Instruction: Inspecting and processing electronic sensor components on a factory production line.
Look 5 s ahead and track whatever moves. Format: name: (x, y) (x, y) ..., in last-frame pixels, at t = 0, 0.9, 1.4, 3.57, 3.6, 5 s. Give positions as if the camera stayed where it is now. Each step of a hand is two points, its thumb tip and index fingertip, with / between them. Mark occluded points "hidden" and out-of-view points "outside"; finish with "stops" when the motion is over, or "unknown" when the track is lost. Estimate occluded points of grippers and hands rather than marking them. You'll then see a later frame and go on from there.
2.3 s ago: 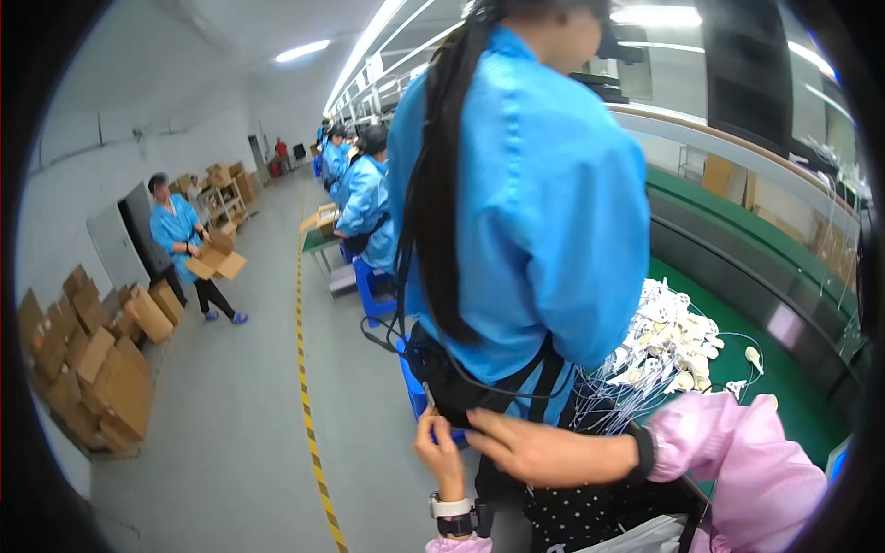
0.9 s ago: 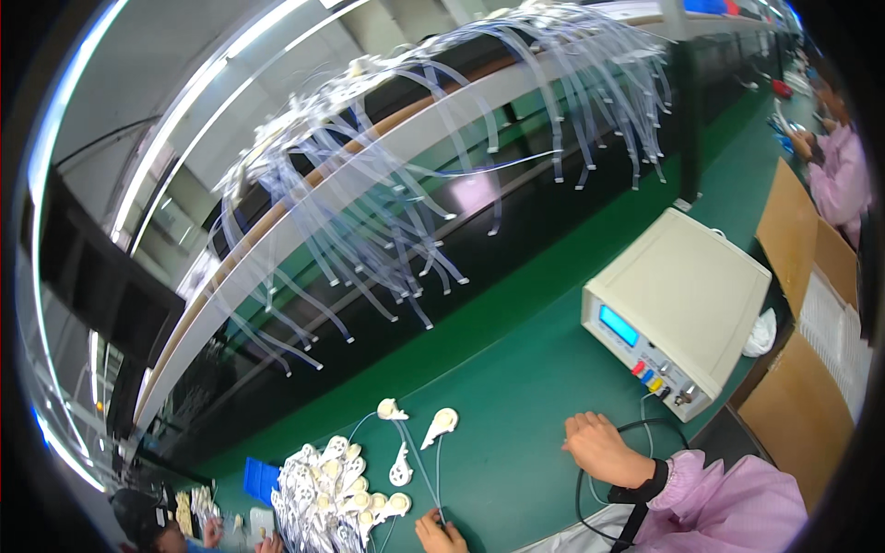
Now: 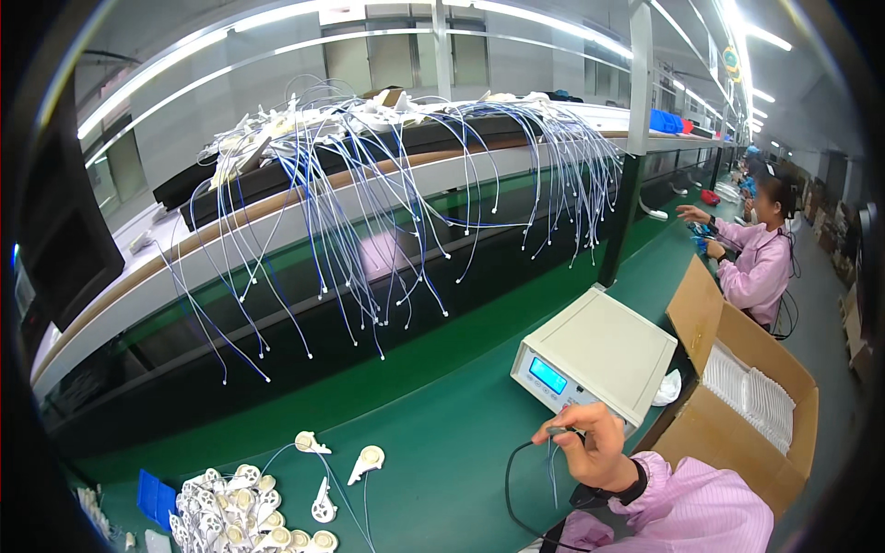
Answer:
test probe connector with lead: (556, 430) (543, 437) (544, 456) (473, 526) (473, 526) (484, 535)
left hand: outside outside outside (463, 536)/(466, 533) (462, 536)/(465, 534) (477, 543)/(474, 540)
right hand: (551, 434)/(559, 422) (539, 440)/(541, 426) (538, 459)/(540, 447) (483, 531)/(475, 521) (483, 531)/(475, 521) (495, 535)/(479, 534)

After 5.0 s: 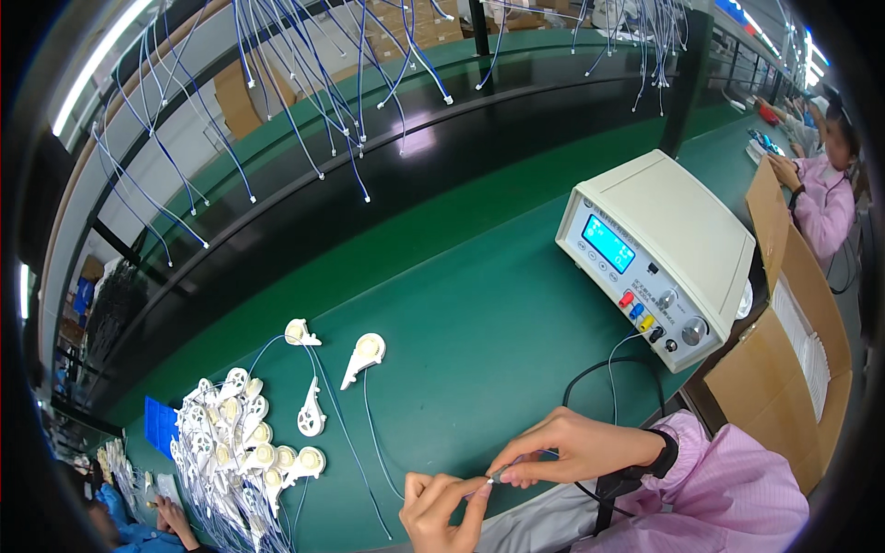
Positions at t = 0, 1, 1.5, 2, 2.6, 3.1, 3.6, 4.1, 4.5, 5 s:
test probe connector with lead: (501, 476) (503, 466) (524, 486) (502, 458) (504, 472) hidden hidden hidden hidden hidden
white sensor with blue-white wire: (365, 355) (325, 358) (269, 317) (293, 339) (354, 328) (303, 284) (276, 259) (261, 244) (233, 186) (233, 186)
left hand: (489, 489)/(485, 485) (487, 485)/(486, 480) (510, 496)/(506, 496) (497, 474)/(485, 461) (366, 372)/(363, 388) outside (217, 542)/(225, 537) (303, 264)/(332, 268) (337, 497)/(329, 483) (460, 467)/(449, 463)
right hand: (515, 478)/(494, 474) (513, 469)/(496, 448) (529, 488)/(508, 467) (502, 465)/(499, 455) (500, 485)/(498, 469) (516, 521)/(511, 506) (513, 527)/(508, 510) (569, 413)/(548, 402) (528, 439)/(508, 426) (500, 463)/(478, 447)

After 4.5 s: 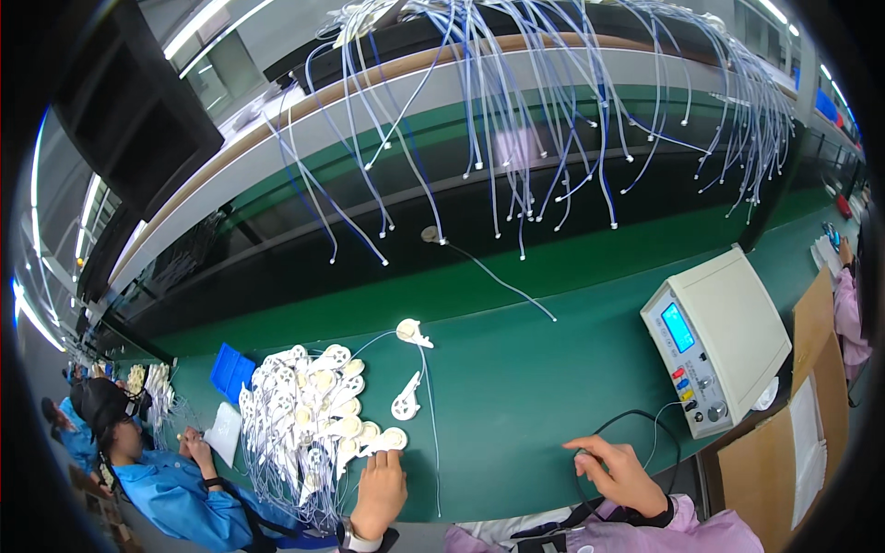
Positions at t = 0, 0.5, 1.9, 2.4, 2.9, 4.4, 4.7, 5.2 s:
test probe connector with lead: hidden hidden (559, 463) (564, 463) (588, 497) (573, 490) (572, 478) (571, 459)
white sensor with blue-white wire: (412, 333) (414, 340) (439, 340) (443, 339) (462, 360) (613, 376) (430, 274) (440, 263)
left hand: (400, 473)/(398, 460) (515, 470)/(507, 465) (541, 468)/(540, 464) (545, 467)/(543, 465) (458, 409)/(457, 398) (461, 438)/(466, 456) (432, 281)/(448, 288) (416, 397)/(405, 386)
right hand: (580, 459)/(569, 446) (556, 471)/(543, 456) (560, 471)/(558, 460) (561, 473)/(556, 460) (583, 508)/(579, 493) (581, 502)/(578, 491) (627, 409)/(618, 392) (607, 425)/(600, 402)

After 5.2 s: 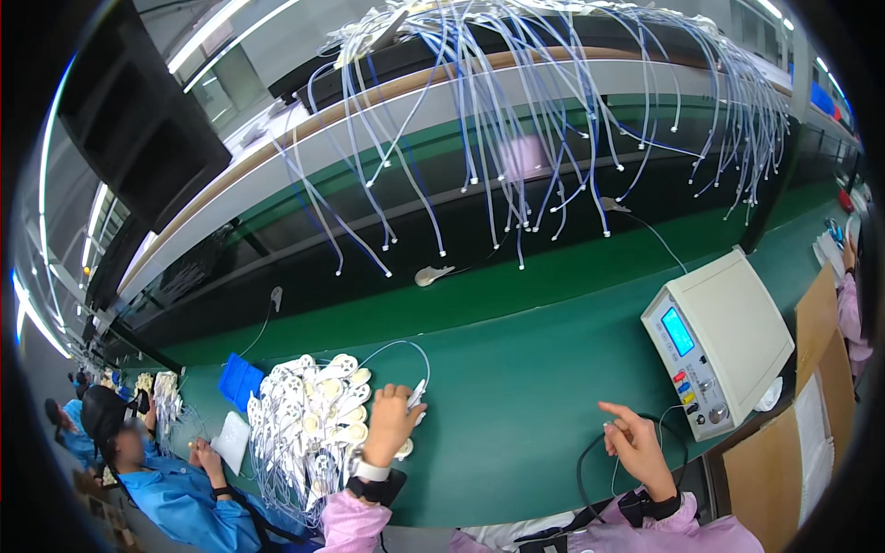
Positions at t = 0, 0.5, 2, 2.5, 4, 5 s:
test probe connector with lead: (573, 463) (571, 445) (550, 464) (570, 446) (567, 483) (620, 405)
white sensor with blue-white wire: (416, 395) (470, 422) (547, 424) (495, 458) hidden (440, 288)
left hand: (422, 404)/(410, 394) (498, 428)/(505, 436) (533, 464)/(528, 465) (541, 483)/(545, 466) (353, 532)/(349, 510) (446, 288)/(456, 283)
right hand: (609, 430)/(601, 406) (575, 449)/(563, 442) (552, 469)/(550, 461) (573, 453)/(568, 445) (564, 495)/(558, 477) (615, 416)/(612, 401)

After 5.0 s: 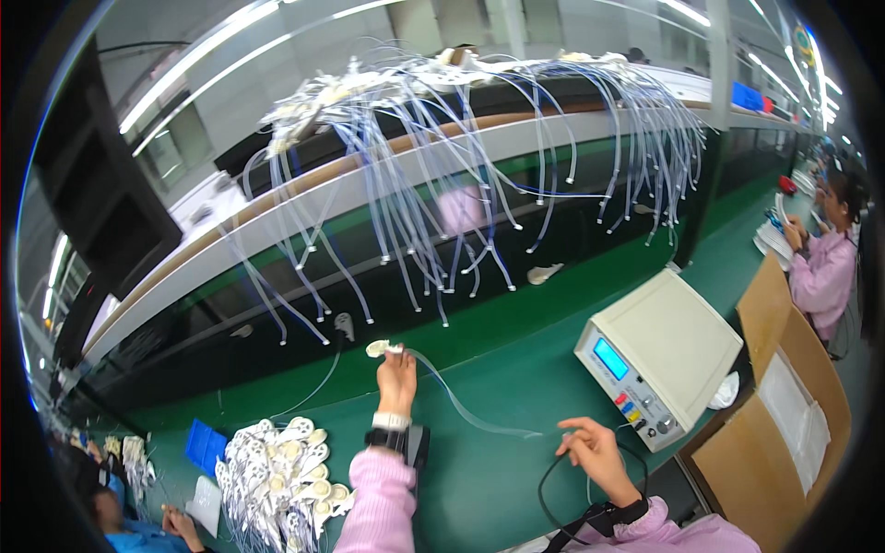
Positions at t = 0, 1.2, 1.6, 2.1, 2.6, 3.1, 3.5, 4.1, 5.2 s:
test probe connector with lead: (567, 434) (539, 469) (511, 492) (493, 494) (491, 500) (506, 510) (503, 522) (509, 531) hidden
white sensor with blue-white wire: (382, 348) (576, 242) stops
white sensor with blue-white wire: (344, 326) (406, 367) (416, 390) (402, 402) (402, 400) (396, 400) (412, 392) (403, 398) hidden
left hand: (388, 348)/(397, 342) (435, 504)/(431, 473) (452, 499)/(460, 493) (469, 504)/(468, 500) (473, 507)/(472, 503) (428, 463)/(409, 458) (408, 413)/(418, 416) (409, 414)/(429, 415) unknown
right hand: (564, 444)/(558, 431) (540, 473)/(534, 460) (514, 500)/(508, 480) (496, 505)/(488, 489) (493, 506)/(486, 495) (503, 519)/(496, 510) (502, 534)/(497, 523) (510, 543)/(502, 532) (499, 539)/(494, 532)

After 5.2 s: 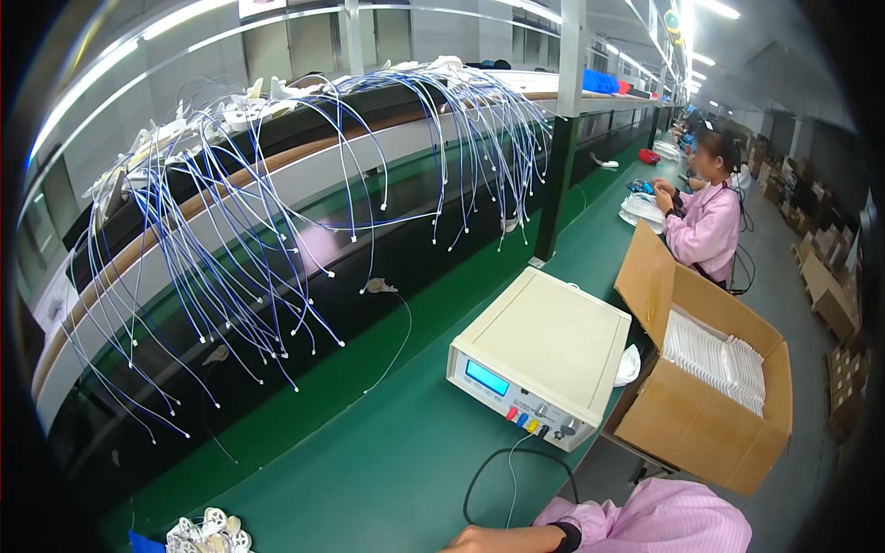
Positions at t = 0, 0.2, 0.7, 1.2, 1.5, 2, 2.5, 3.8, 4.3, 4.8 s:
test probe connector with lead: hidden hidden (459, 508) (480, 494) (479, 492) (482, 491) (446, 527) (407, 549) (414, 550) (416, 550)
white sensor with blue-white wire: hidden hidden (320, 454) (248, 389) stops
white sensor with blue-white wire: (216, 355) (216, 355) (216, 355) (216, 355) (224, 347) (206, 504) (298, 544) stops
right hand: outside outside (468, 512)/(451, 505) (482, 498)/(469, 484) (480, 497)/(468, 487) (481, 494)/(471, 484) (451, 531)/(445, 519) (417, 551)/(404, 544) (423, 551)/(410, 543) (427, 550)/(411, 545)

